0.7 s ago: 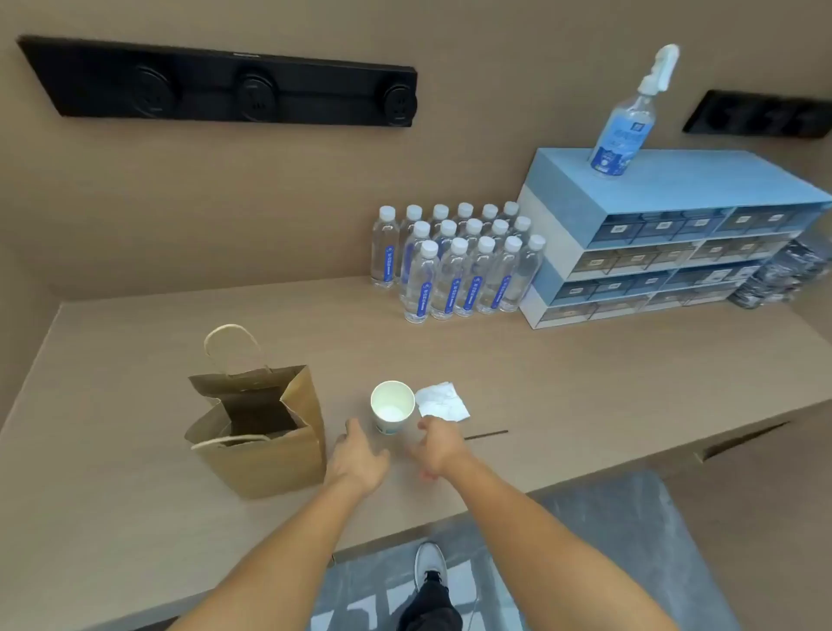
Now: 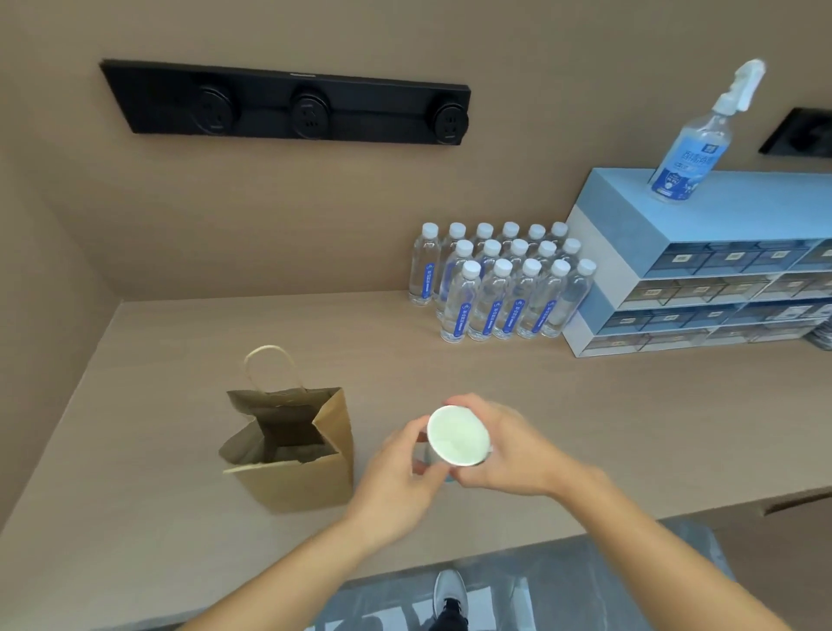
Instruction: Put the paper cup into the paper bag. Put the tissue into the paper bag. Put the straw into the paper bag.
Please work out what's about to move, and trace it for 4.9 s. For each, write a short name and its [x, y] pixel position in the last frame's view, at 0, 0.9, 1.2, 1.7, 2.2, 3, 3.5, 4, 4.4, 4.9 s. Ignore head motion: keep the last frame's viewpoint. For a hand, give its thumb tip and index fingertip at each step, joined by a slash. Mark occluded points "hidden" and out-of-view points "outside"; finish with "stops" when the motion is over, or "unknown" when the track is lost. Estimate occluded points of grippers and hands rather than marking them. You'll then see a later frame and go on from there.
white paper cup: [456, 438] [278, 412] [275, 448] [286, 457] [295, 464] stops
white tissue: [470, 435] [470, 435] [470, 435] [470, 435] [470, 435] [433, 424] [296, 423] [297, 426] [331, 450] [331, 450]
thin dark straw: [486, 486] [486, 486] [486, 486] [486, 486] [486, 486] [486, 486] [486, 486] [486, 486] [486, 486] [419, 454]
brown paper bag: [294, 449] [308, 460] [311, 464] [317, 448] stops
left hand: [451, 462]/[451, 416] [242, 472]/[227, 446] [249, 496]/[235, 455] [259, 483]/[249, 454] [217, 476]/[210, 465] [249, 492]/[226, 474] stops
right hand: [452, 473]/[446, 414] [276, 443]/[296, 386] [279, 430]/[285, 413] [281, 471]/[288, 463] [387, 380]/[376, 380] [437, 432]/[430, 428] [301, 426]/[291, 437] [305, 436]/[295, 448] [472, 464]/[462, 445] [460, 482]/[467, 482]

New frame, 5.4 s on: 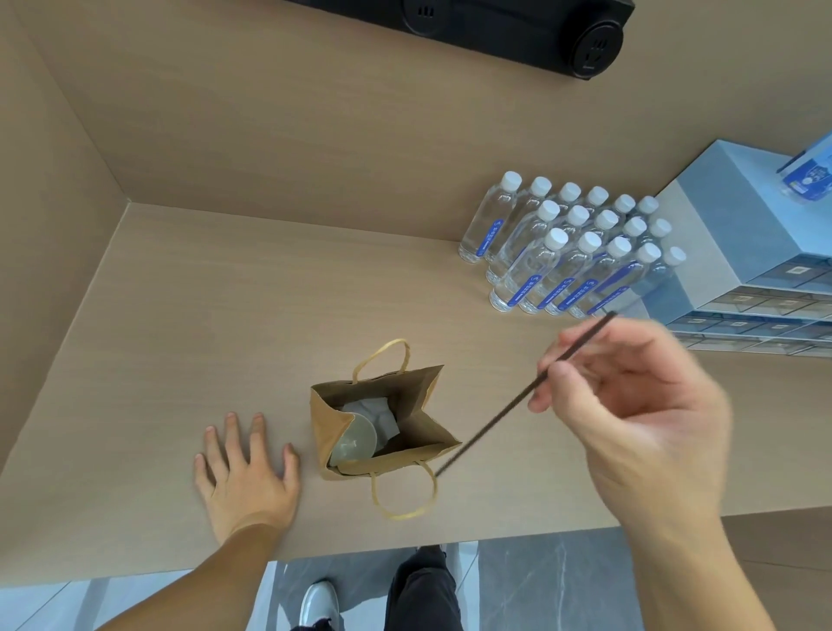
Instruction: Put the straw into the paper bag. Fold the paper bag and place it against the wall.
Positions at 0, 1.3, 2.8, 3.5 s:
thin dark straw: [525, 393] [356, 434] hidden hidden
brown paper bag: [378, 424] [371, 434] [372, 438] [415, 342]
left hand: [285, 451]/[257, 424] [325, 468]/[346, 433] [368, 441]/[369, 432] [385, 304]/[392, 303]
right hand: [529, 369]/[559, 346] [421, 465]/[401, 432] [380, 443]/[378, 441] [445, 317]/[444, 314]

